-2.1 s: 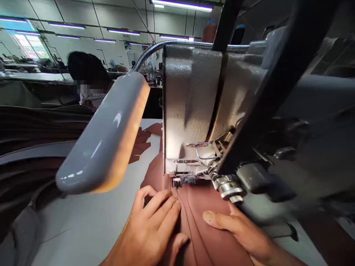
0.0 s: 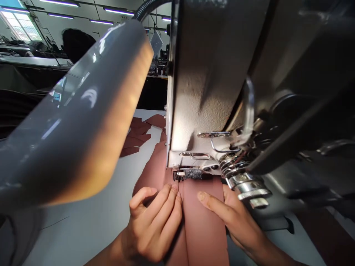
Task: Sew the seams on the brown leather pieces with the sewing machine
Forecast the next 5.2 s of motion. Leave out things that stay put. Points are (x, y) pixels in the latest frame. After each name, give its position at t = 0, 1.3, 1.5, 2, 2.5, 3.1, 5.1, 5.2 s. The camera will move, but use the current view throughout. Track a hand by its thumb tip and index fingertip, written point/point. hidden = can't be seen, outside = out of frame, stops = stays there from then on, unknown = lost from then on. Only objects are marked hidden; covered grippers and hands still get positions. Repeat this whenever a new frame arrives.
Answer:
brown leather panel with seams: (191, 207) (192, 207) (188, 203) (181, 199) (177, 189) (171, 181) (161, 160) (159, 161)
left hand: (173, 214)/(180, 202) (175, 209)/(180, 195) (169, 215)/(177, 199) (166, 210)/(174, 192) (165, 208)/(177, 189) (164, 209)/(177, 192) (157, 184)/(176, 176) (155, 185)/(177, 177)
right hand: (198, 194)/(191, 185) (206, 190)/(199, 180) (209, 208)/(194, 194) (209, 195)/(211, 197) (208, 177)/(193, 171) (209, 195)/(205, 186) (204, 209)/(200, 209) (202, 214)/(194, 217)

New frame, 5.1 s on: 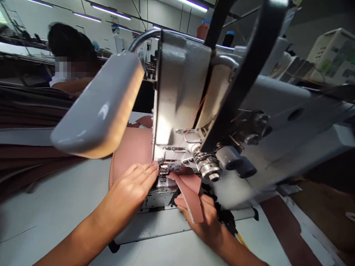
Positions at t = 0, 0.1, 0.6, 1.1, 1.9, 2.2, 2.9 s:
brown leather panel with seams: (147, 159) (145, 159) (145, 168) (144, 166) (142, 167) (141, 165) (138, 164)
left hand: (143, 180)/(161, 172) (140, 180)/(161, 173) (131, 195)/(158, 186) (130, 198)/(157, 186) (135, 190)/(154, 184) stops
right hand: (185, 201)/(181, 202) (182, 205)/(175, 206) (169, 192)/(161, 183) (171, 194)/(165, 185) (169, 195)/(164, 188) (174, 196)/(167, 192) (188, 194)/(193, 180)

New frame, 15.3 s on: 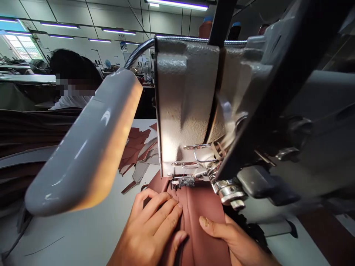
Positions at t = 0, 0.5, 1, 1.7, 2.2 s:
brown leather panel with seams: (197, 218) (192, 214) (190, 216) (188, 220) (188, 226)
left hand: (177, 221)/(187, 212) (170, 217)/(184, 209) (168, 212)/(182, 205) (162, 221)/(175, 201) (169, 214)/(176, 203)
right hand: (201, 218)/(190, 199) (198, 218)/(190, 203) (197, 218)/(190, 201) (197, 214)/(194, 202) (198, 199)/(200, 207)

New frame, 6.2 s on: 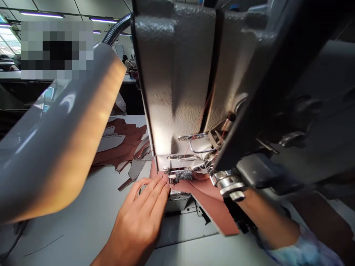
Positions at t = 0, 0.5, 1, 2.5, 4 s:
brown leather panel with seams: (191, 188) (195, 186) (193, 186) (191, 182) (172, 181)
left hand: (159, 199)/(169, 189) (156, 197)/(170, 185) (161, 197)/(172, 185) (170, 221)/(181, 210) unknown

